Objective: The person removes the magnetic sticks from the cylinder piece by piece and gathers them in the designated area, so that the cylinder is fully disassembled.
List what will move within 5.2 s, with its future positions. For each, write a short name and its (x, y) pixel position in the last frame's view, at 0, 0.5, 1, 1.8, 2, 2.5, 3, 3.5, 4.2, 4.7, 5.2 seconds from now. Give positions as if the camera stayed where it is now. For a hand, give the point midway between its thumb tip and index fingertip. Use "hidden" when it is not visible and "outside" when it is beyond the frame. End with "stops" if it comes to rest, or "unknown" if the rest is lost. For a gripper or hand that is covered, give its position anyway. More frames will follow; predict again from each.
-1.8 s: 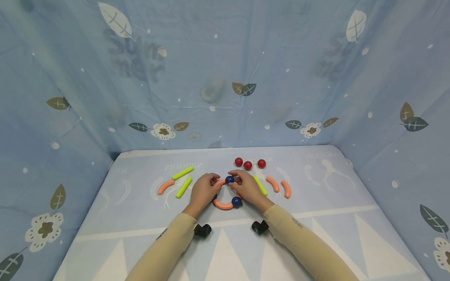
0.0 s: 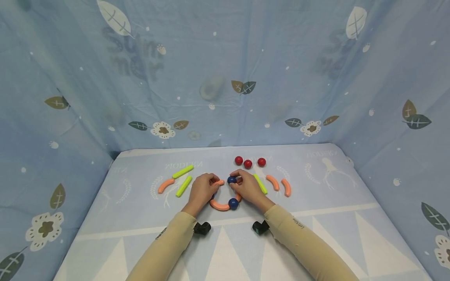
blue magnetic ball: (231, 180) (232, 180) (232, 180) (232, 180) (232, 181) (232, 181) (232, 182) (232, 183) (232, 183) (233, 185) (234, 190)
blue magnetic ball: (233, 204) (231, 204) (231, 205) (231, 205) (231, 205) (231, 205) (231, 205) (231, 205) (232, 206) (225, 206) (213, 205)
blue magnetic ball: hidden hidden hidden hidden hidden hidden (206, 195) (207, 196) (208, 196) (206, 191) (206, 184)
curved orange magnetic stick: (238, 197) (237, 198) (238, 197) (237, 197) (237, 197) (237, 197) (238, 197) (238, 197) (239, 196) (236, 198) (228, 204)
curved orange magnetic stick: (219, 207) (217, 207) (217, 207) (217, 207) (217, 207) (217, 207) (217, 207) (218, 209) (218, 208) (212, 205) (204, 197)
left hand: (218, 183) (216, 183) (216, 183) (215, 183) (214, 184) (210, 185) (208, 191) (208, 193) (209, 193) (206, 189) (203, 182)
right hand: (228, 181) (229, 181) (229, 181) (229, 181) (229, 180) (232, 181) (229, 180) (229, 180) (230, 182) (231, 184) (232, 191)

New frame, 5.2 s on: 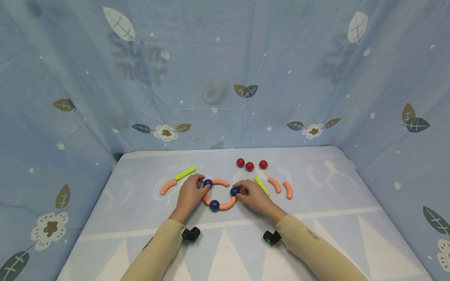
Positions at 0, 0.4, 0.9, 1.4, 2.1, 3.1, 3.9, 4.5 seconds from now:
blue magnetic ball: (235, 191) (234, 194) (235, 194) (235, 195) (234, 193) (230, 163) stops
left hand: (205, 182) (206, 181) (216, 190) (225, 206) stops
right hand: (233, 192) (233, 194) (233, 193) (231, 195) (231, 194) (226, 163) (229, 165) (231, 167)

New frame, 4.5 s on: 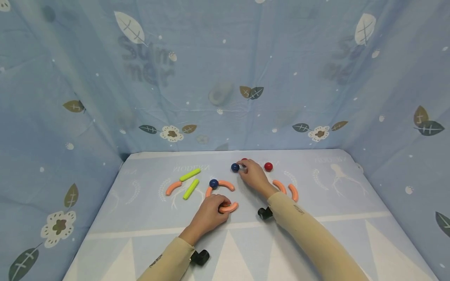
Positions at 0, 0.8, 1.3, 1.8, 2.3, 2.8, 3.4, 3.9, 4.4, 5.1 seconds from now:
curved orange magnetic stick: (229, 208) (229, 209) (227, 209) (228, 210) (231, 211) (250, 206) (268, 204) (279, 204) stops
left hand: (228, 209) (219, 204) (216, 206) stops
right hand: (236, 168) (235, 184) (225, 206) (222, 213) (226, 212) (245, 208) (264, 205) (274, 205) (275, 206) (271, 202)

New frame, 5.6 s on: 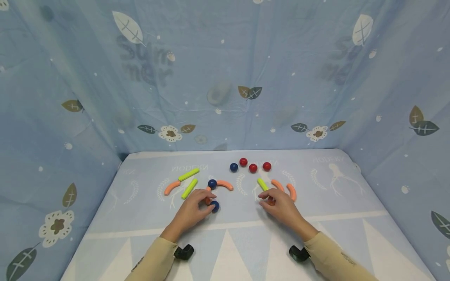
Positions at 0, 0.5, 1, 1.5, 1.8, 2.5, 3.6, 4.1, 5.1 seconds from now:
blue magnetic ball: (214, 206) (214, 206) (214, 206) (214, 210) (215, 214) stops
blue magnetic ball: (212, 183) (212, 183) (212, 184) (215, 186) (220, 189) stops
curved orange magnetic stick: (225, 183) (225, 183) (225, 183) (228, 187) (231, 191) (232, 192) (272, 175) (286, 173) (287, 174)
curved orange magnetic stick: (208, 194) (208, 194) (208, 194) (210, 202) (211, 205) stops
left hand: (213, 203) (205, 187) (210, 183) (215, 186) (219, 190) stops
right hand: (258, 201) (239, 200) (230, 191) (228, 189) (227, 190) (228, 193) (268, 175) (283, 174) (285, 174)

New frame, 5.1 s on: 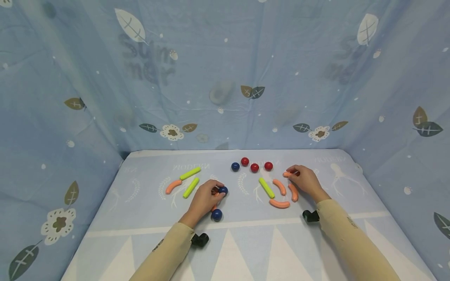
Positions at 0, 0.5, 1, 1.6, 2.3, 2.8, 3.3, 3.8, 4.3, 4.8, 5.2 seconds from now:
blue magnetic ball: (217, 215) (217, 215) (217, 215) (217, 215) (217, 215) (216, 208) (213, 203) (213, 199) stops
blue magnetic ball: (223, 190) (223, 190) (223, 191) (223, 191) (223, 191) (231, 189) (236, 193) (236, 194) (236, 195) (242, 179) (244, 173)
curved orange magnetic stick: (214, 205) (215, 202) (215, 202) (215, 202) (214, 202) (220, 195) stops
left hand: (222, 191) (222, 190) (218, 190) (214, 193) (212, 198) (213, 198) (215, 200) (217, 197) stops
right hand: (286, 174) (281, 175) (259, 184) (233, 191) (219, 192) (227, 191) (231, 194) (231, 196) (231, 197) (239, 180) (241, 173)

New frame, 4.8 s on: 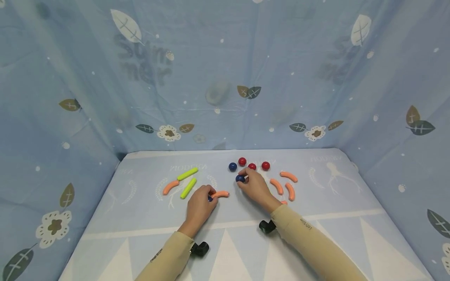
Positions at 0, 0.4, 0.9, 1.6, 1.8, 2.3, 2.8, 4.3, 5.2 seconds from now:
right hand: (236, 180) (238, 173) (238, 173) (240, 173) (240, 175) (235, 185) (229, 190) (220, 198) (226, 192)

